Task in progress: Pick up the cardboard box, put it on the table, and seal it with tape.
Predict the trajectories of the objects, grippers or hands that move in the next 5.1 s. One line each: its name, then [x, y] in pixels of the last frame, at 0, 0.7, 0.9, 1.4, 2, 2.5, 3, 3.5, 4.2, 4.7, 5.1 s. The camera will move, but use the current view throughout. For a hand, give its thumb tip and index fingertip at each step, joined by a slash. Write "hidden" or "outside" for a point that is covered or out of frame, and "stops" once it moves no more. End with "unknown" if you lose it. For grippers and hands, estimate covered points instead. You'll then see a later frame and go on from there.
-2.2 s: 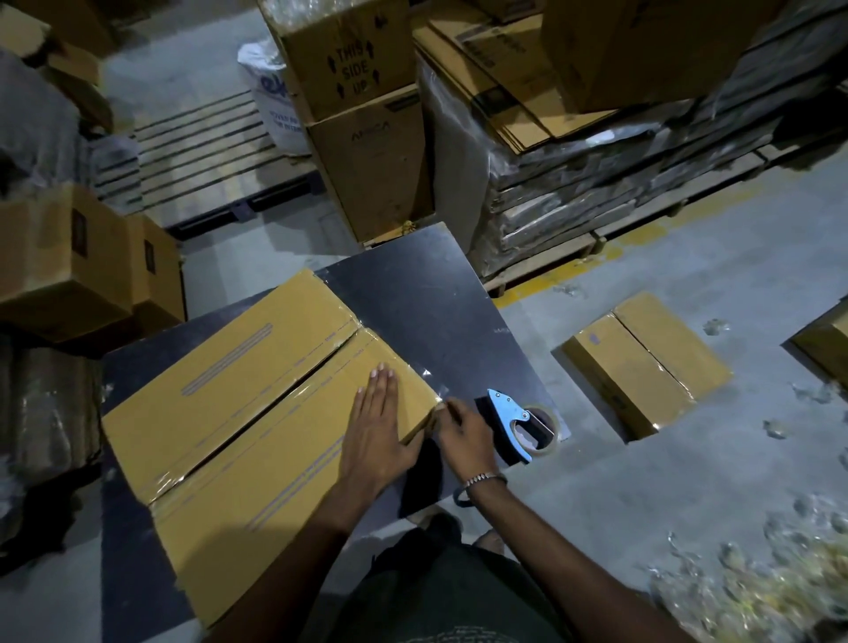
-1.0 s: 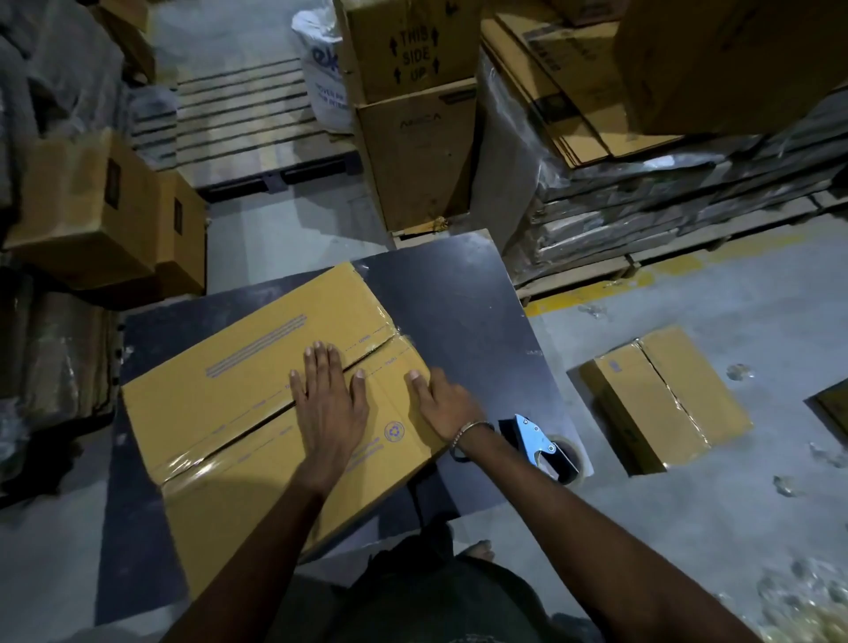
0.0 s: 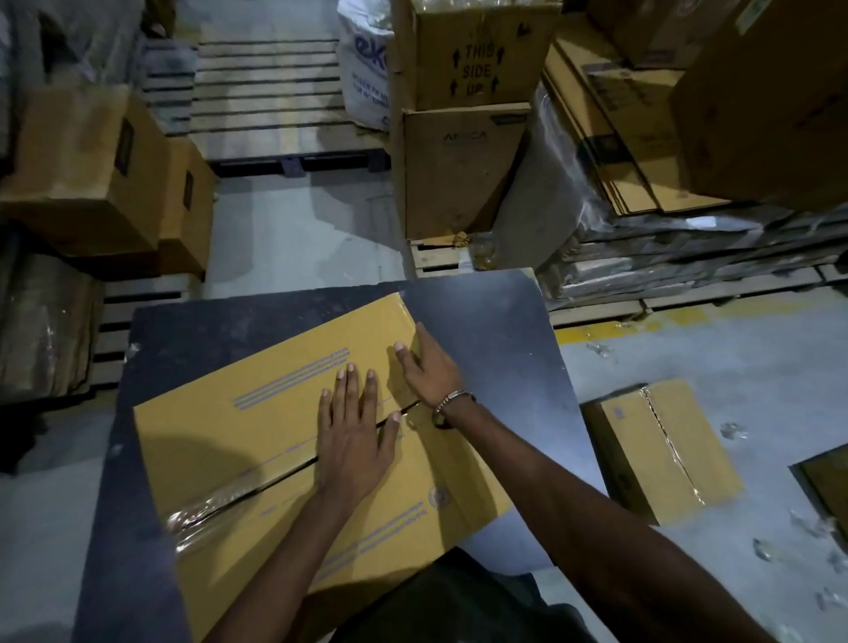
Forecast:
cardboard box with printed stripes: [311, 464] [311, 464] [311, 464] [311, 464] [351, 399] [361, 406] [363, 404] [370, 401] stops
blue tape dispenser: [579, 528] [579, 528] [579, 528] [579, 528] [579, 528] [576, 517] [573, 493] [396, 454] [188, 442] [194, 421] [194, 423]
left hand: [391, 413]/[364, 374] [394, 411]/[368, 375] [396, 414]/[369, 376] [399, 402]/[371, 363] [445, 398]/[429, 360] [476, 466]/[461, 417] [494, 445]/[482, 415] [354, 421]/[363, 420] [163, 373]/[166, 368] [189, 374]/[191, 371] [185, 354]/[182, 356]
right hand: [396, 343]/[416, 328] [367, 294]/[393, 279] [376, 314]/[399, 298] [425, 398]/[449, 366] [536, 374]/[543, 359] [547, 550]/[569, 548] [569, 527]/[576, 509] [400, 485]/[408, 462] [174, 434]/[212, 451] [177, 407]/[207, 421] [183, 405]/[210, 427]

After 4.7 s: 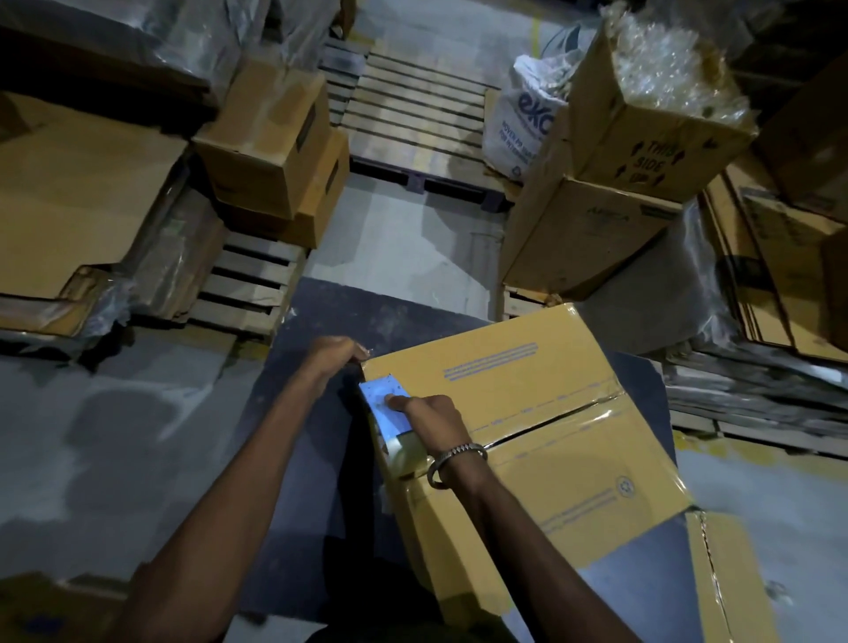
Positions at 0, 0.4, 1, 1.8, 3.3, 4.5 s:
blue tape dispenser: [392, 414] [392, 416] [397, 443] [426, 502] outside outside
left hand: [363, 361]/[370, 359] [372, 343]/[365, 342] [382, 363]/[376, 360] [434, 396]/[425, 357] [459, 442]/[446, 400] [497, 533]/[492, 468]
right hand: [385, 397]/[409, 420] [389, 397]/[412, 426] [388, 422]/[402, 456] [411, 481]/[447, 518] [458, 621]/outside outside

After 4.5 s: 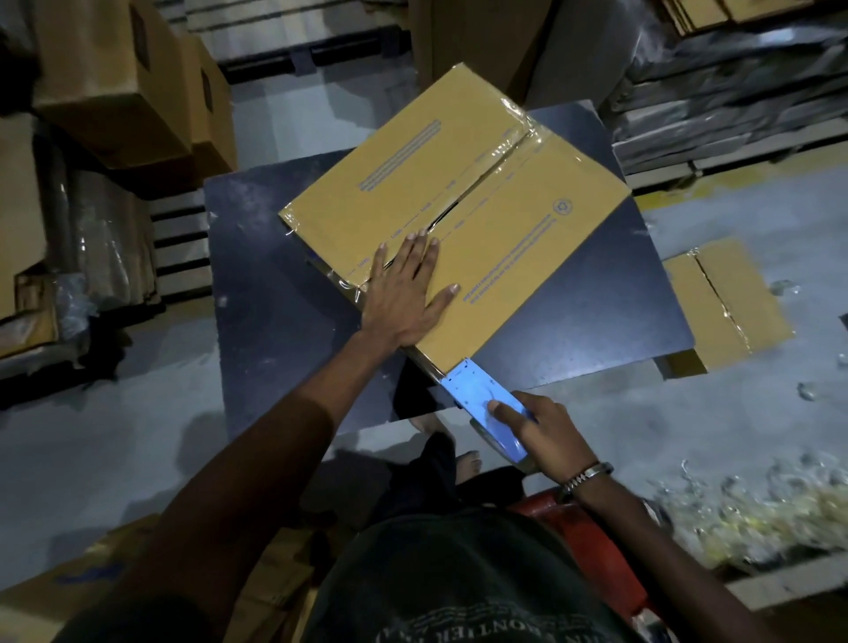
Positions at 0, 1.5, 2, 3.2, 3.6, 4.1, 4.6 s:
blue tape dispenser: [488, 408] [488, 424] [586, 335] stops
left hand: [451, 285]/[429, 240] [449, 280]/[430, 240] [450, 281]/[431, 240] [450, 280]/[431, 240] [444, 277]/[430, 245] [401, 288]/[363, 295] [376, 258]/[349, 268]
right hand: [491, 401]/[500, 419] [494, 400]/[484, 409] [578, 339]/[587, 360] [417, 387]/[444, 324] [430, 360]/[449, 325] [456, 384]/[450, 324] [441, 303]/[454, 264]

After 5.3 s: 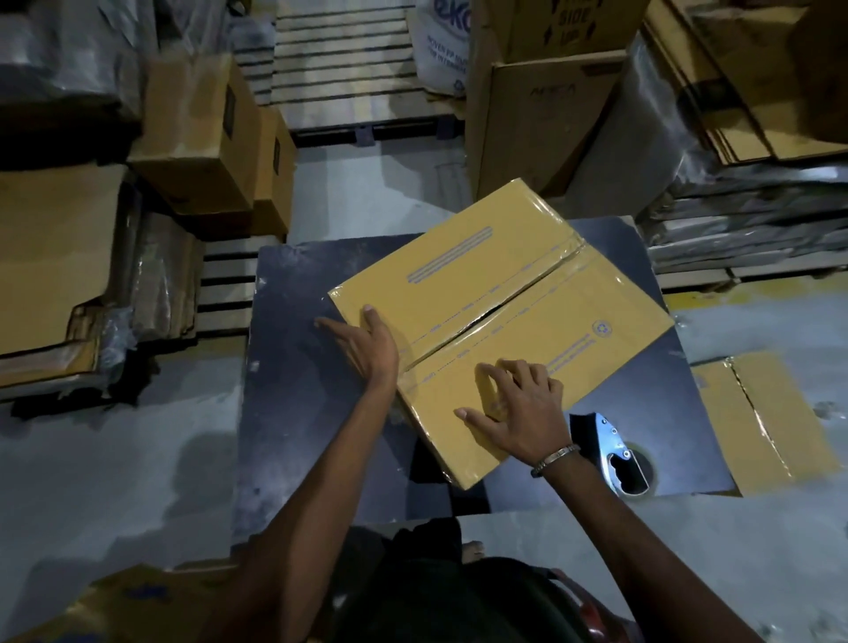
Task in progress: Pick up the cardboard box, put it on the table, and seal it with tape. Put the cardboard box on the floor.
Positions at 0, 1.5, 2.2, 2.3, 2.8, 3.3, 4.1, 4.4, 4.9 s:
cardboard box with printed stripes: [497, 325] [498, 313] outside outside outside [791, 397] [778, 406] stops
left hand: [366, 308]/[319, 322] [424, 323]/[400, 339] [798, 224]/[748, 215] outside/[826, 223] [845, 335]/[824, 326] [757, 364]/[736, 330] [831, 335]/[811, 328] [713, 303]/[702, 297] [355, 508]/[350, 504]
right hand: [463, 411]/[485, 371] [575, 255]/[623, 265] outside outside outside [821, 451]/[816, 467] [820, 347]/[816, 350] [720, 324]/[717, 321] [404, 447]/[404, 456]

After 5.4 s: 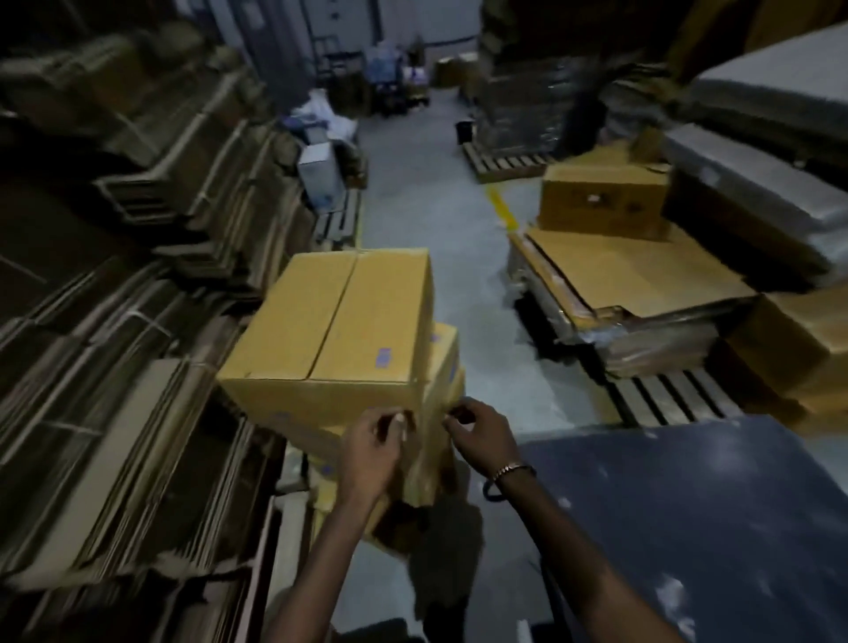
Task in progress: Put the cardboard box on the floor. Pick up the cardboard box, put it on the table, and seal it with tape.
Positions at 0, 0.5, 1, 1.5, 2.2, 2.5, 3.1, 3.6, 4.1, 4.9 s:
cardboard box with barcode: [338, 338] [332, 330] [339, 341] [367, 310] [769, 517] outside outside outside stops
left hand: [400, 415]/[405, 413] [294, 343]/[272, 395] [301, 344]/[292, 390] [313, 312]/[306, 336] [697, 399]/[691, 397] [845, 488]/[827, 490] [804, 528]/[788, 479] outside outside outside
right hand: [446, 423]/[446, 421] [367, 291]/[377, 293] [350, 256]/[383, 257] [415, 216]/[452, 234] outside outside outside outside outside outside

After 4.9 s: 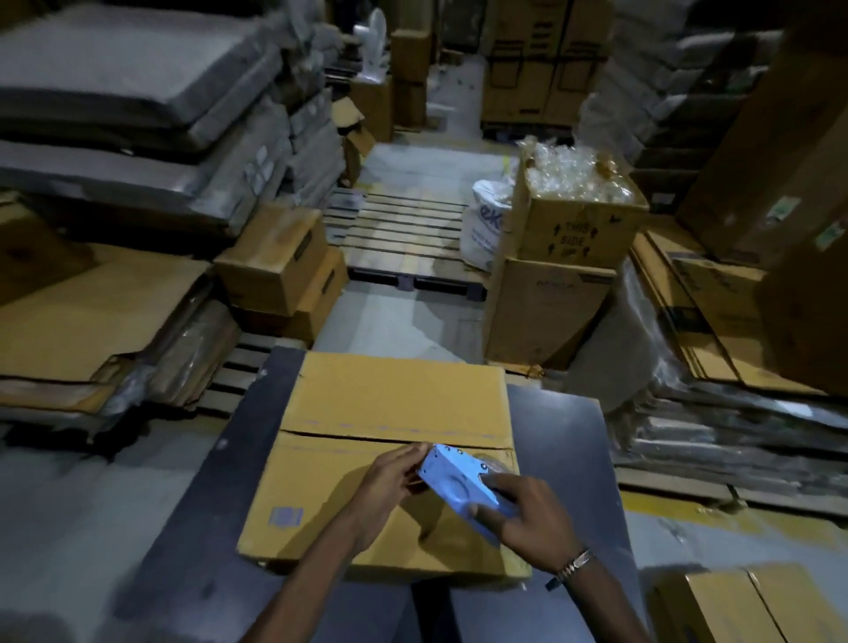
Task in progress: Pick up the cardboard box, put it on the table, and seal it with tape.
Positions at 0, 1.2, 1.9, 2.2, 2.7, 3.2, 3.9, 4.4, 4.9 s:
blue tape dispenser: [466, 487] [322, 412] [322, 418] [324, 418] [343, 426] [418, 434] [437, 434] [477, 437] [492, 434]
left hand: [426, 446]/[444, 453] [270, 420]/[274, 421] [279, 416]/[286, 433] [283, 421]/[285, 437] [284, 422]/[281, 443] [289, 428]/[276, 450] [386, 462]/[374, 428] [451, 468]/[409, 435] [497, 474]/[434, 443]
right hand: [466, 502]/[475, 486] [332, 408]/[362, 420] [326, 410]/[360, 420] [322, 416]/[356, 422] [337, 423]/[371, 426] [409, 430]/[445, 431] [426, 432]/[460, 430] [470, 430]/[491, 427] [480, 433]/[514, 439]

